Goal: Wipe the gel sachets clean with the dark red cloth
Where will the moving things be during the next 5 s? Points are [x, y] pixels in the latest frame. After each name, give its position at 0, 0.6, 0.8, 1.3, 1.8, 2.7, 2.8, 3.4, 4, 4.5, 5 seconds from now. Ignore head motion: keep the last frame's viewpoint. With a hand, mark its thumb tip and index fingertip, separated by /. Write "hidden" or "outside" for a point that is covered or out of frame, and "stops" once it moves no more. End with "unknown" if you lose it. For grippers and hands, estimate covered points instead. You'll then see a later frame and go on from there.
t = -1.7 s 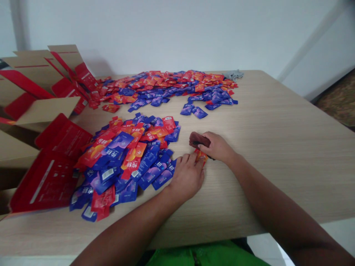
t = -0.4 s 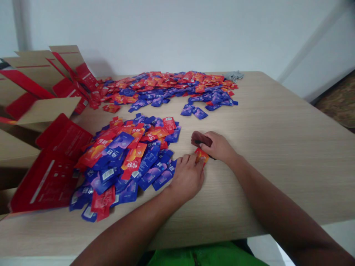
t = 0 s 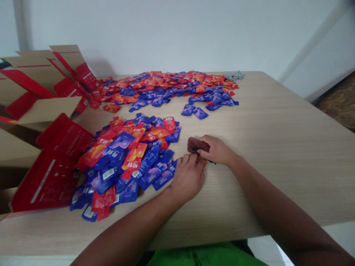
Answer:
dark red cloth: [197, 146] [197, 146] [197, 144] [198, 147] [200, 142] [199, 144] [199, 144] [200, 141] [202, 138] [211, 131] [213, 129]
red and orange gel sachet: [202, 160] [202, 161] [203, 161] [202, 161] [202, 157] [201, 158] [201, 158] [202, 157] [202, 156] [203, 149] [201, 154]
left hand: [204, 171]/[206, 160] [204, 172]/[205, 161] [204, 172]/[206, 161] [204, 172]/[205, 161] [204, 172]/[206, 160] [204, 172]/[206, 161] [204, 172]/[206, 161] [204, 172]/[206, 158] [204, 172]/[206, 159] [199, 163]/[202, 154] [199, 163]/[200, 159]
right hand: [200, 152]/[199, 147] [200, 151]/[198, 146] [200, 151]/[198, 145] [201, 152]/[198, 146] [202, 149]/[200, 144] [201, 150]/[199, 144] [201, 150]/[199, 144] [201, 147]/[201, 143] [202, 144]/[203, 140] [210, 133]/[214, 135] [212, 131]/[216, 133]

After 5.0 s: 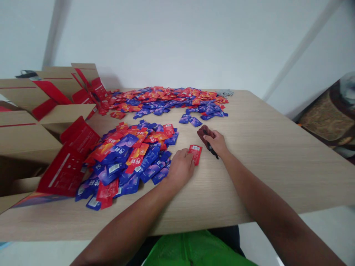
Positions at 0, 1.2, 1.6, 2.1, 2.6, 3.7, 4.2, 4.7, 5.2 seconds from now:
dark red cloth: [205, 134] [191, 150] [192, 141] [193, 142] [193, 141] [194, 141] [194, 141] [191, 150] [192, 145]
left hand: [193, 162]/[194, 159] [197, 172]/[198, 163] stops
right hand: [205, 136]/[208, 138] [195, 154]/[191, 150] [195, 146]/[194, 143] [196, 148]/[195, 146] [196, 147]/[194, 145] [197, 147]/[195, 145] [197, 147]/[197, 146] [197, 153]/[195, 151] [196, 151]/[194, 149]

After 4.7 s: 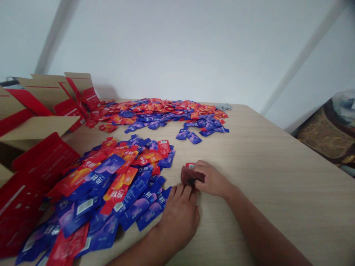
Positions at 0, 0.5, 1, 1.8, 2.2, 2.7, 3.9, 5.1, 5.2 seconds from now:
dark red cloth: [191, 175] [192, 169] [190, 172] [194, 156] [193, 168] [196, 160] [201, 161] [193, 161] [191, 165]
red and orange gel sachet: [192, 183] [191, 182] [190, 183] [193, 179] [198, 189] [197, 188] [193, 182] stops
left hand: [198, 208]/[198, 194] [198, 207]/[199, 193] [198, 208]/[198, 193] [200, 214]/[202, 199] [195, 206]/[202, 194] [191, 200]/[201, 187] [194, 201]/[192, 190] stops
right hand: [198, 179]/[196, 178] [197, 176]/[195, 175] [195, 177]/[192, 175] [197, 161]/[194, 158] [197, 173]/[197, 172] [197, 164]/[196, 161] [201, 167]/[200, 163] [195, 168]/[195, 165] [194, 172]/[193, 169]

